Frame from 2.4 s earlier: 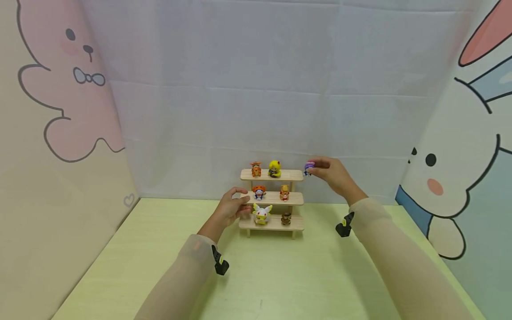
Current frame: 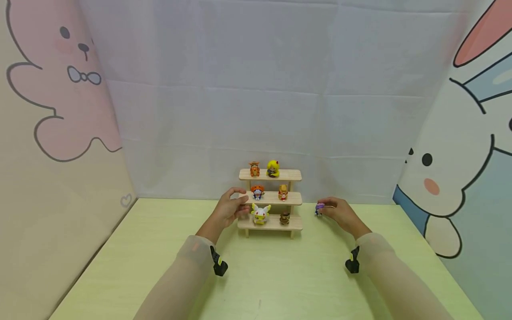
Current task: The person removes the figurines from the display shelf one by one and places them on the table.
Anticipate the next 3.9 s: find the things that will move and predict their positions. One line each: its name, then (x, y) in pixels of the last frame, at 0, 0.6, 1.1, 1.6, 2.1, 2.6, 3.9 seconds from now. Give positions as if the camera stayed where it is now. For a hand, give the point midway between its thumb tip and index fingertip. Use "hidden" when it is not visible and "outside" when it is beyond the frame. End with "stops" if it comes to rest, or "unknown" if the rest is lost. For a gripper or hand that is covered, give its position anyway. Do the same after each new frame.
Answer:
right hand: (317, 206) (318, 208) (318, 207) (320, 197) (314, 181) (305, 171) (278, 166)

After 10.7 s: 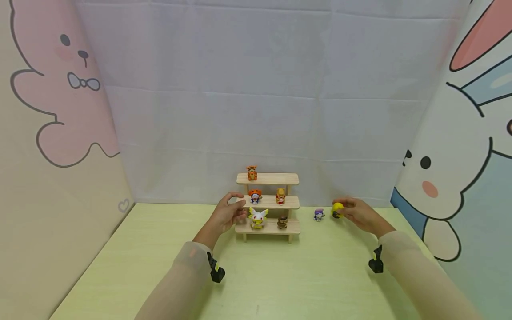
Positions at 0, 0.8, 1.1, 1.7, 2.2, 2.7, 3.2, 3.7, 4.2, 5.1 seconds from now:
right hand: (334, 206) (334, 209) (334, 210) (335, 208) (335, 200) (327, 191) (316, 182) (306, 175) (293, 169) (268, 168)

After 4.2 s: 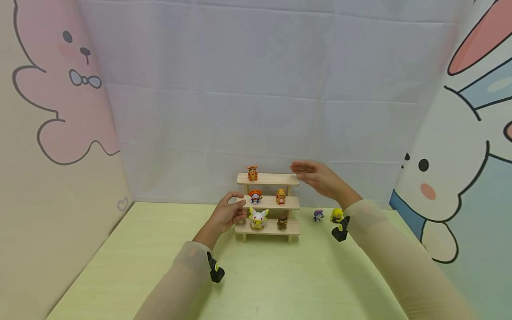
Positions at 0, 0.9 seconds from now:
right hand: (294, 169) (269, 168)

